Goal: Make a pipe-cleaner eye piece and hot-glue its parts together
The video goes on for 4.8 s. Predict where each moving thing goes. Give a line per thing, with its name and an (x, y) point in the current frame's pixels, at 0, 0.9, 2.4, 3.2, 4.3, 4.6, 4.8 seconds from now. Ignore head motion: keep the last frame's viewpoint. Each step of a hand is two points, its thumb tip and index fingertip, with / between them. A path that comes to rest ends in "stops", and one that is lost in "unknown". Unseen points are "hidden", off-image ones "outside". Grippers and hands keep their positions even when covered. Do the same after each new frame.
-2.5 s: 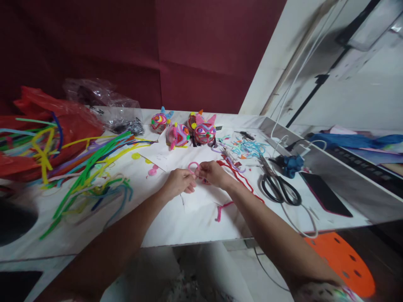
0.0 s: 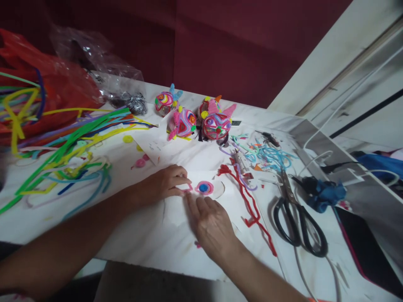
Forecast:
left hand: (186, 192)/(191, 188) (181, 188)/(189, 183) (183, 188)/(186, 190) (183, 189)/(187, 189) (180, 182)/(185, 182) (179, 183)/(184, 180) (177, 172)/(180, 170)
right hand: (196, 214)/(185, 194) (196, 213)/(187, 193) (195, 212)/(189, 190) (191, 202)/(190, 189) stops

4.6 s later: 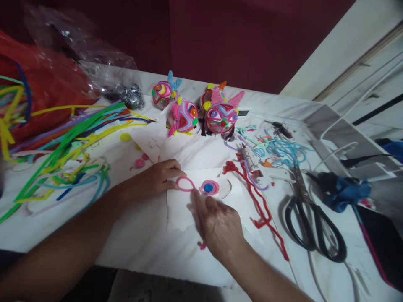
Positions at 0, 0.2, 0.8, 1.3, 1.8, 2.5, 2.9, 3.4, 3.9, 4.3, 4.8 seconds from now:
pink pipe-cleaner loop: (185, 184) (185, 183) (189, 185) (185, 182) (190, 186) (191, 186) stops
left hand: (181, 184)/(187, 180) (179, 172)/(182, 169) (185, 188)/(187, 187) (183, 190)/(189, 178) (187, 193)/(191, 191) (185, 192)/(194, 194) (186, 191)/(196, 194) (186, 190)/(194, 193) (185, 191)/(195, 193) (182, 190)/(195, 192) (181, 186)/(194, 190)
right hand: (192, 204)/(194, 190) (192, 204)/(194, 190) (192, 203)/(194, 190) (193, 204)/(194, 189) (192, 204)/(194, 190) (194, 204)/(194, 189) (219, 190)/(218, 184) (204, 205)/(195, 192) (204, 202)/(195, 190) (201, 202)/(194, 189) (216, 199)/(207, 186)

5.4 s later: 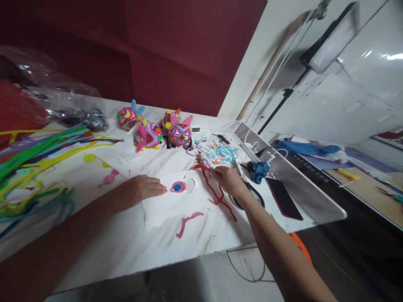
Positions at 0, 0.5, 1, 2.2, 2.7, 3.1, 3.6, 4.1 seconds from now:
white hot glue gun: (208, 163) (208, 163) (208, 163) (214, 168) (230, 154) (264, 144) (239, 194) (250, 185)
lavender pipe cleaner: (205, 165) (207, 169) (208, 169) (213, 170) (212, 160) (233, 135) (196, 188) (218, 181)
light blue pipe cleaner tangle: (225, 154) (225, 154) (225, 154) (225, 154) (222, 151) (251, 124) (221, 179) (236, 172)
right hand: (213, 173)/(213, 180) (216, 178)/(217, 183) (225, 176)/(218, 173) (218, 171)/(211, 164) (239, 159)/(228, 153) (255, 153)/(242, 143) (236, 210)/(219, 201) (253, 193)/(243, 184)

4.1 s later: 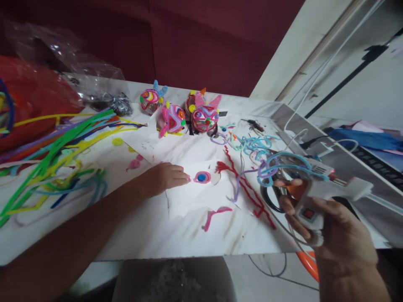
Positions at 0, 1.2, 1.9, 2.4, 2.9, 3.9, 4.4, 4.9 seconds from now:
white hot glue gun: (318, 190) hidden hidden (253, 203) (261, 199) (306, 159) (302, 174) (290, 177)
lavender pipe cleaner: (253, 174) hidden hidden (212, 210) (225, 200) (293, 169) (260, 176) (257, 179)
light blue pipe cleaner tangle: (283, 166) hidden hidden (223, 196) (234, 191) (301, 165) (273, 164) (268, 159)
left hand: (181, 182)/(191, 184) (180, 183)/(193, 183) (185, 180)/(194, 167) stops

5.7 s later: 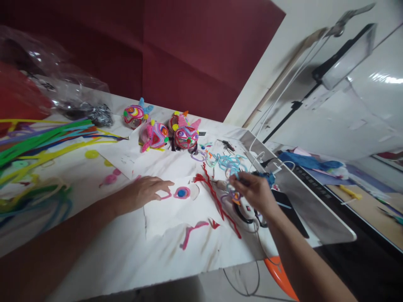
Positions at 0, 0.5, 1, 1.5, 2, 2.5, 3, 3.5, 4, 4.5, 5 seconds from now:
white hot glue gun: (239, 198) (239, 198) (239, 198) (239, 198) (239, 198) (239, 198) (239, 198) (239, 198) (239, 198) (239, 198) (230, 197)
red pipe cleaners: (215, 197) (215, 197) (215, 195) (222, 149) (210, 158) stops
short magenta pipe cleaner: (192, 229) (192, 229) (192, 229) (192, 229) (192, 238) hidden hidden hidden hidden hidden hidden
lavender pipe cleaner: (229, 199) (229, 199) (229, 199) (229, 199) (229, 199) (229, 199) (224, 195) (222, 199) (255, 173) (206, 164) (206, 164)
light blue pipe cleaner tangle: (232, 170) (221, 163) (225, 167) stops
right hand: (229, 180)/(230, 183) (229, 172)/(225, 174) (214, 190)/(214, 194) (227, 145)/(226, 150) (201, 234)/(203, 240) (228, 164)/(227, 164) (231, 197)/(227, 194) (223, 195)/(222, 198) (256, 166)/(258, 168) (229, 161)/(228, 157) (229, 200)/(236, 192)

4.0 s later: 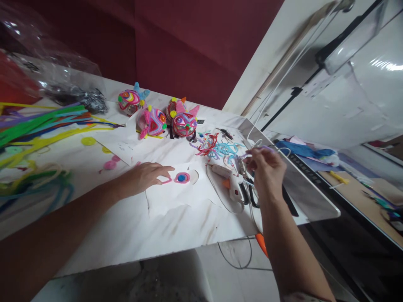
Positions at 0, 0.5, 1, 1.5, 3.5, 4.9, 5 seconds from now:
white hot glue gun: (230, 180) (230, 180) (227, 179) (242, 171) (231, 178) stops
lavender pipe cleaner: (253, 154) (205, 149) stops
left hand: (163, 179)/(174, 171) (164, 180)/(174, 171) (164, 183)/(176, 172) (164, 183)/(175, 172) (165, 184)/(170, 185) (159, 179)/(160, 176) (159, 179)/(160, 176)
right hand: (254, 149)/(255, 151) (227, 147)/(226, 143) (226, 184)/(233, 176) (240, 179)/(248, 175) (182, 195)/(172, 181) stops

